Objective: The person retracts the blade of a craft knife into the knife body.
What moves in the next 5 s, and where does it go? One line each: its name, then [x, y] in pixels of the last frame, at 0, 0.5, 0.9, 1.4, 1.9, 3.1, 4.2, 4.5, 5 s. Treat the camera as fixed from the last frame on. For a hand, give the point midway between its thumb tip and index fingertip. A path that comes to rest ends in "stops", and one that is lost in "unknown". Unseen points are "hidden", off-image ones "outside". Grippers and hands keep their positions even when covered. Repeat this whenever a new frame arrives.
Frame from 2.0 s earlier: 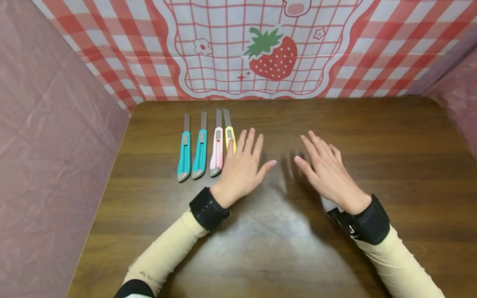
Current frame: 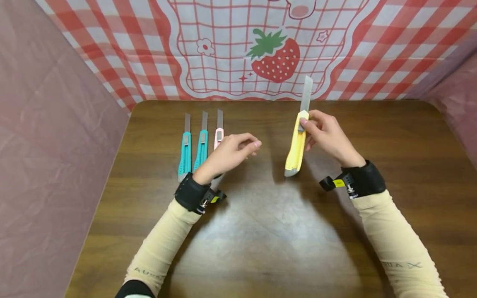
yellow craft knife: [298, 139] [311, 142] [316, 139] [316, 143] [314, 144] [314, 142] [315, 145] [315, 142] [315, 139]
left hand: [264, 145] [299, 159] [302, 167] [303, 171] [302, 171] [301, 167] [302, 169] [302, 165] [302, 161]
right hand: [302, 123] [313, 127] [315, 127] [315, 129] [314, 130] [313, 130] [309, 135] stops

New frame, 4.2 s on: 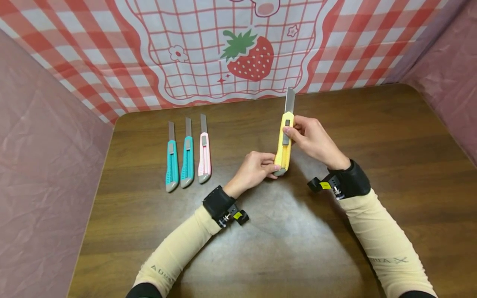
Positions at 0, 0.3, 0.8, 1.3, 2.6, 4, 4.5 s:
yellow craft knife: [285, 141] [285, 138] [284, 135] [285, 135] [282, 130] [282, 135] [281, 130]
left hand: [286, 165] [285, 161] [284, 157] [285, 159] [281, 153] [282, 155] [280, 151]

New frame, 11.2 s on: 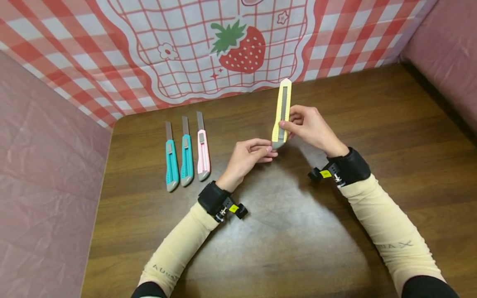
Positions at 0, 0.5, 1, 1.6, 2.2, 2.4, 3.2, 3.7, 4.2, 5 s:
yellow craft knife: [282, 114] [306, 119] [311, 124] stops
pink craft knife: [203, 151] [203, 151] [203, 151] [203, 151] [203, 151] [203, 151] [207, 152] [218, 157] [245, 149] [274, 145]
left hand: [276, 146] [277, 148] [276, 149] [276, 149] [268, 144] [238, 133] [214, 149] [227, 159] [251, 148] [276, 159]
right hand: [285, 123] [310, 127] [317, 131] [318, 131] [319, 126] [321, 123] [317, 121] [312, 124] [286, 136] [279, 131]

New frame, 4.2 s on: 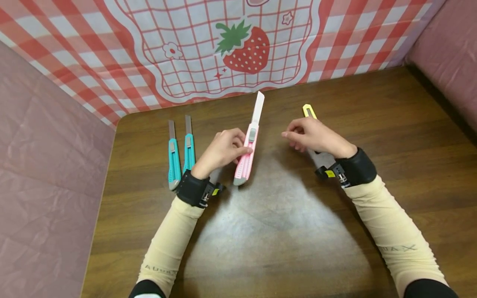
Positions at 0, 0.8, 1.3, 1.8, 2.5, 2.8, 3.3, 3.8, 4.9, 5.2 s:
pink craft knife: [247, 149] [277, 145] [288, 135] [288, 139] [288, 141] [288, 141] [287, 140] [287, 136] [287, 134] [287, 132]
left hand: [254, 148] [279, 160] [285, 167] [290, 171] [288, 173] [288, 172] [288, 171] [289, 167] [289, 163] [288, 160]
right hand: [289, 137] [282, 132] [292, 118] [292, 122] [290, 127] [290, 126] [289, 125] [291, 126] [289, 124] [289, 122]

